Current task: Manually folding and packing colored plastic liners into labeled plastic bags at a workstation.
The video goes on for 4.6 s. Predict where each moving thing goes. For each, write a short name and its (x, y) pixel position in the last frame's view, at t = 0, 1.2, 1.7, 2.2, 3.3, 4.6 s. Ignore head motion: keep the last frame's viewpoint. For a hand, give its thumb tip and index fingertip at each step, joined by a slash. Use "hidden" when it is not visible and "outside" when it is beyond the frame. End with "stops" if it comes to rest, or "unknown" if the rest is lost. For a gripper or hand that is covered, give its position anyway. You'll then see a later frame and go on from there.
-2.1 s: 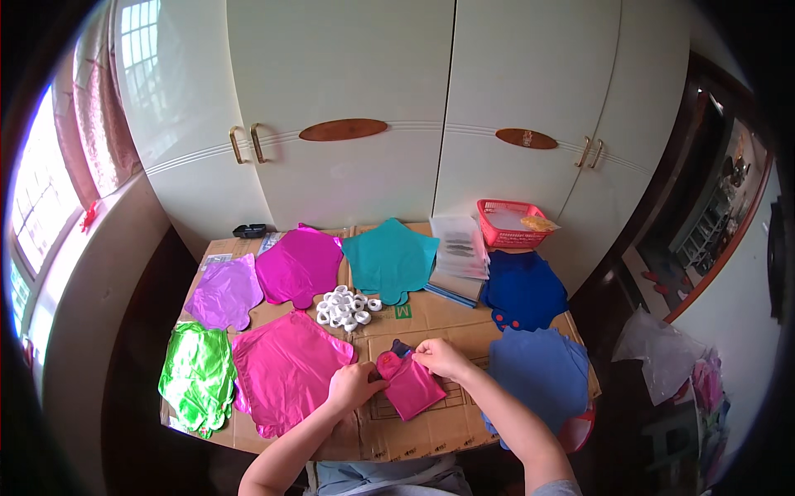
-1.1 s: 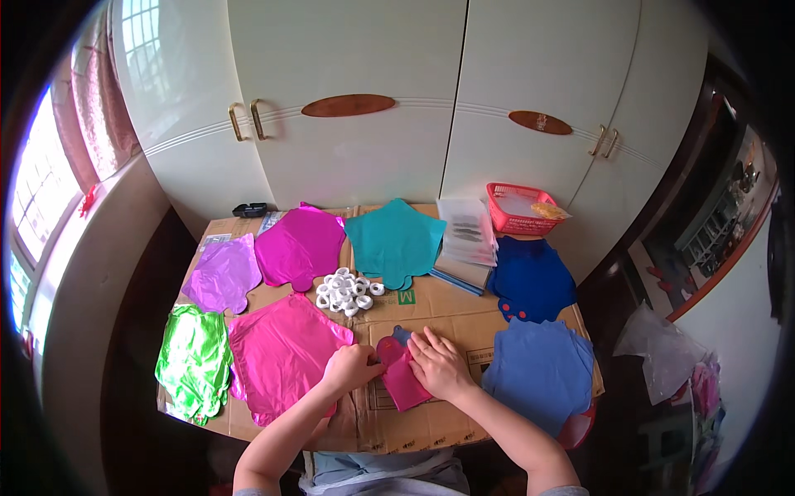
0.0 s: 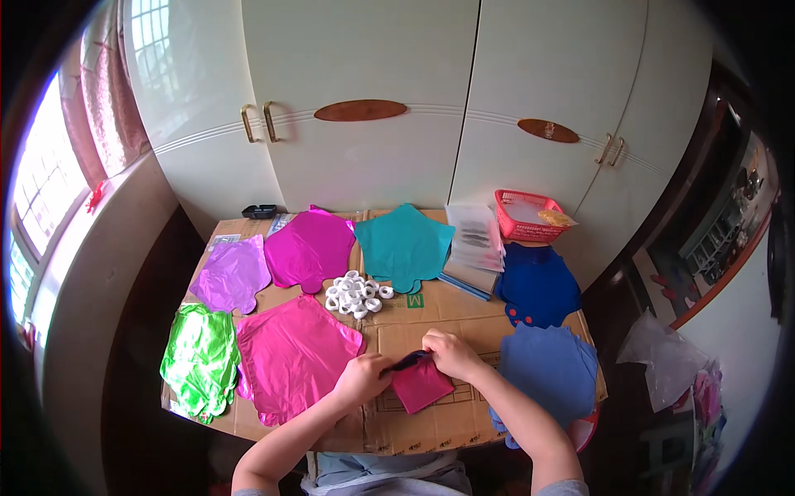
folded pink foil liner: (421, 383) (414, 391) (411, 393) (406, 402) (405, 409) (406, 409)
left hand: (390, 375)/(394, 363) (380, 401)/(393, 380) (395, 408)/(400, 372) (421, 330)/(428, 321) (444, 294)/(445, 297) (453, 290)/(455, 288)
right hand: (430, 351)/(428, 350) (427, 377)/(424, 366) (428, 392)/(421, 368) (419, 410)/(413, 380) (418, 417)/(411, 388) (415, 420)/(412, 387)

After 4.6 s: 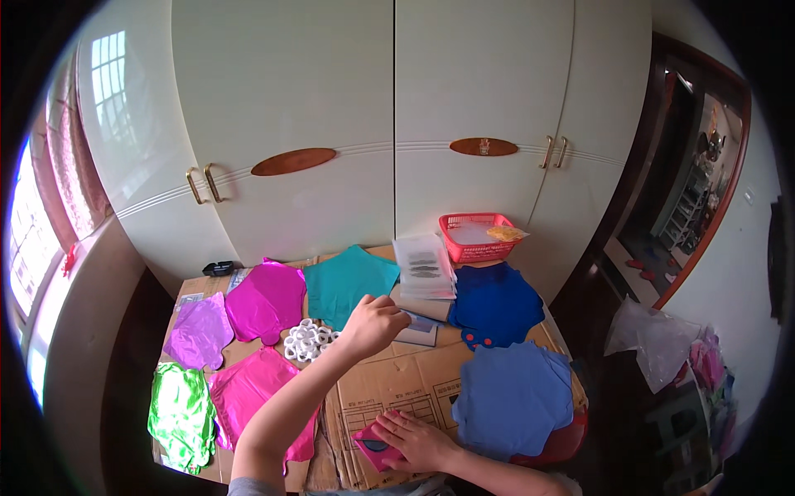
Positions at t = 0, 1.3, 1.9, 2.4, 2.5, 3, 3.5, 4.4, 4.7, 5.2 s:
folded pink foil liner: (376, 445) (376, 428) (381, 429) (382, 436) (382, 438) (385, 436) (380, 433) stops
backing card with blue label: (412, 329) (377, 421) (379, 423) (382, 423) (382, 423) (383, 425) (385, 415) (388, 410) (385, 417) (384, 419)
bunch of clear straws: hidden hidden hidden hidden hidden hidden (470, 232) (507, 198) (474, 275) (428, 358)
left hand: (401, 326)/(403, 324) (368, 480)/(366, 449) (373, 482)/(370, 447) (378, 487)/(376, 449) (380, 488)/(379, 449) (387, 492)/(385, 452) (399, 483)/(391, 456) (399, 478)/(392, 452) stops
right hand: (387, 455)/(378, 423) (378, 429)/(384, 400) (394, 437)/(372, 407) (374, 433)/(354, 414) (373, 434)/(353, 416) (377, 421)/(359, 407) (484, 239)/(478, 230) (494, 204)/(495, 206) (460, 292)/(460, 295) (416, 363)/(418, 363)

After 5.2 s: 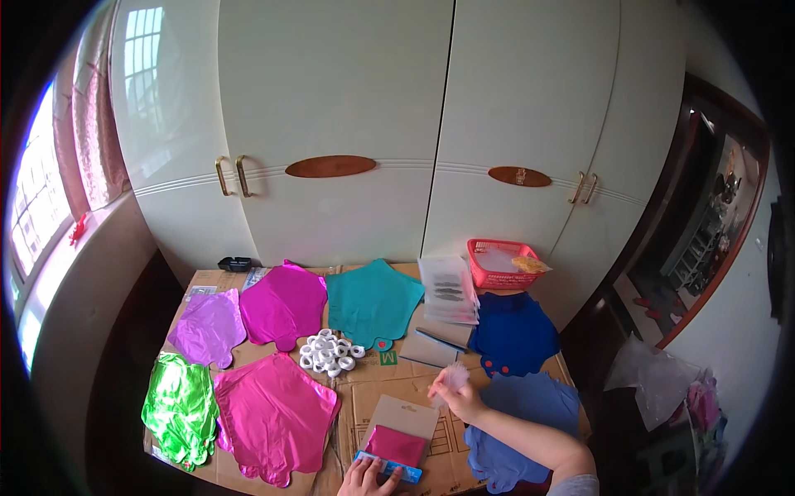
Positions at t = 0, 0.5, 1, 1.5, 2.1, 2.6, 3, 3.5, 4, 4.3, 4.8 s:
bunch of clear straws: (452, 382) (445, 318) (443, 331) stops
small white ribbon coil: hidden hidden hidden (356, 352) (353, 359) (390, 409) (396, 423) (391, 429) hidden hidden hidden
left hand: (406, 495)/(400, 469) (406, 494)/(401, 469) (405, 493)/(402, 465) (389, 481)/(403, 462) (400, 480)/(411, 460) stops
right hand: (435, 385)/(436, 385) (433, 332)/(439, 317) (455, 326)/(452, 320) (401, 397)/(397, 392) (357, 362)/(357, 360) (405, 423)/(405, 407) (397, 431)/(394, 416) (393, 434)/(390, 432) (380, 437)/(377, 422) (360, 422)/(350, 406) (363, 419)/(354, 406)

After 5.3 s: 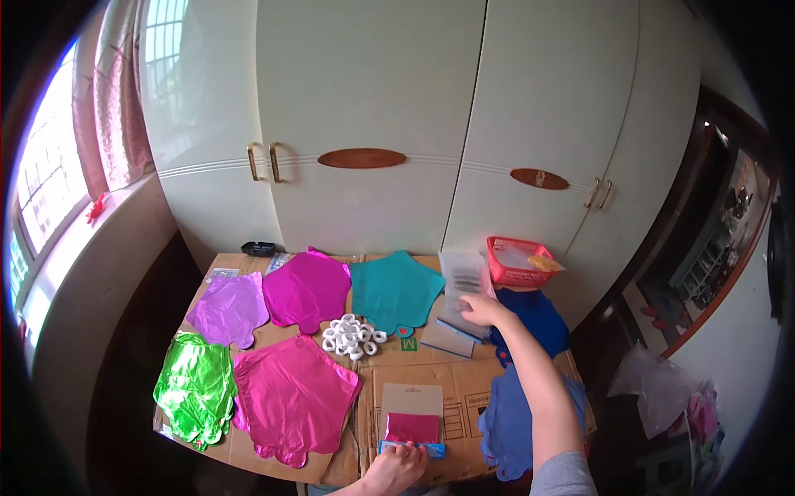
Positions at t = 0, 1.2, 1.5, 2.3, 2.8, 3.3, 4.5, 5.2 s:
folded pink foil liner: (412, 428) (412, 428) (410, 429) (410, 428) (407, 428) (399, 444) (391, 471) (391, 470)
backing card with blue label: (412, 418) (412, 418) (409, 419) (409, 419) (408, 419) (402, 433) (395, 462) (394, 461)
clear plastic bag: (467, 280) (464, 281) (462, 282) (465, 282) (465, 348) (469, 367) (440, 387) (432, 393)
left hand: (414, 463)/(422, 446) (414, 463)/(422, 447) (413, 463)/(421, 446) (413, 463)/(421, 446) (404, 464)/(416, 447) (398, 477)/(409, 461) outside/(401, 492) outside/(395, 491)
right hand: (465, 310)/(462, 296) (475, 293)/(474, 291) (465, 296)/(468, 288) (473, 282)/(475, 281) (459, 365)/(458, 361) (454, 383)/(455, 366) (430, 422)/(427, 399) (425, 425)/(427, 422)

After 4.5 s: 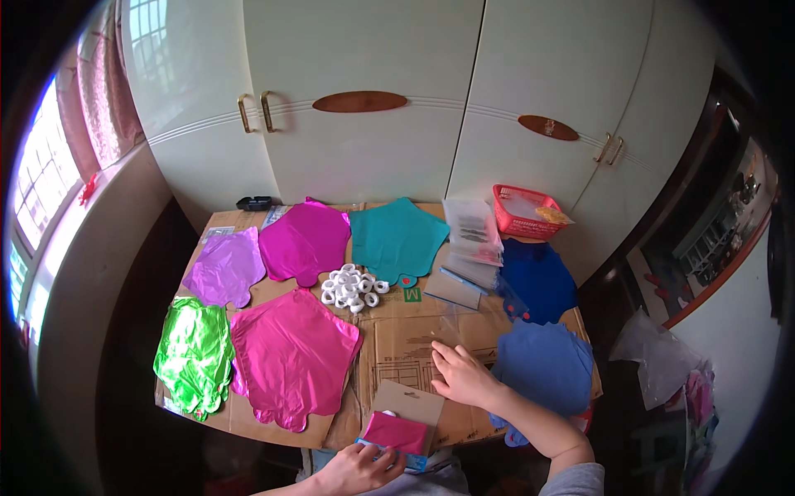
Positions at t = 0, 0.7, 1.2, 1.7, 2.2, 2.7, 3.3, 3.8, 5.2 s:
folded pink foil liner: (395, 433) (396, 431) (401, 425) (400, 426) (403, 420) (403, 418) (405, 408) (404, 399) (405, 380)
backing card with blue label: (400, 423) (399, 421) (402, 415) (401, 415) (404, 411) (404, 408) (405, 399) (408, 389) (408, 369)
clear plastic bag: (447, 341) (439, 348) (430, 347) (428, 348) (429, 346) (427, 351) (424, 353) (420, 353) (409, 350)
left hand: (383, 463)/(405, 455) (383, 464)/(400, 454) (388, 458)/(406, 447) (388, 459)/(407, 448) (391, 455)/(409, 444) (395, 452)/(411, 443) (400, 439)/(414, 431) (401, 432)/(416, 424) (403, 421)/(415, 401)
right hand: (436, 379)/(433, 354) (431, 382)/(433, 379) (419, 382)/(423, 383) (397, 409)/(400, 406) (414, 389)/(414, 368) (423, 388)/(418, 374) (421, 388)/(424, 388) (407, 380)/(409, 379) (433, 406)/(420, 389)

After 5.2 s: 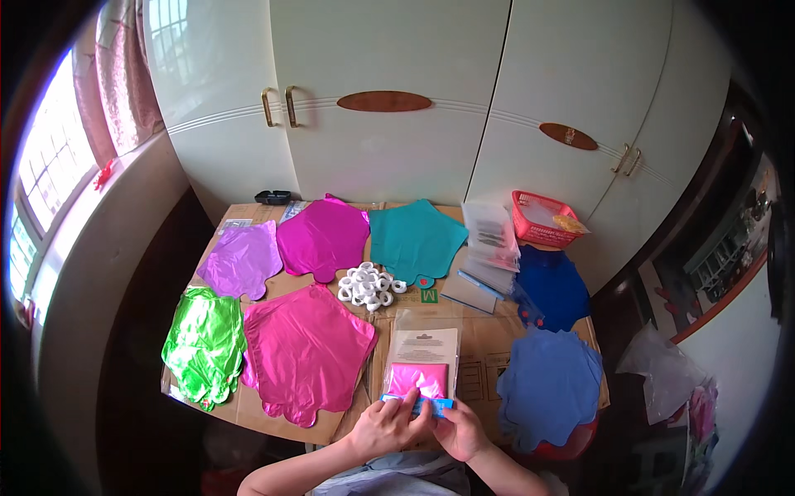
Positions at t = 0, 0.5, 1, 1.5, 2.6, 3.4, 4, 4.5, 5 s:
folded pink foil liner: (417, 381) (421, 367) (418, 372) (418, 365) (411, 361) (383, 403) (389, 397) (412, 388) (408, 385)
backing card with blue label: (421, 370) (423, 353) (421, 356) (418, 346) (415, 343) (400, 394) (401, 386) (418, 379) (413, 380)
clear plastic bag: (424, 351) (425, 342) (421, 352) (418, 345) (414, 343) (400, 393) (401, 386) (418, 379) (413, 380)
left hand: (412, 422)/(426, 402) (406, 410)/(416, 399) (383, 388)/(386, 386) (382, 386)/(381, 389) (395, 399)/(396, 392) (358, 415)/(362, 405) (363, 412)/(364, 404) (382, 419)/(378, 393) (401, 438)/(402, 407)
right hand: (443, 408)/(431, 390) (446, 396)/(435, 386) (447, 399)/(431, 386) (445, 390)/(435, 384) (426, 390)/(429, 387) (453, 379)/(446, 375) (446, 376)/(445, 365) (444, 357)/(442, 350) (441, 391)/(427, 378)

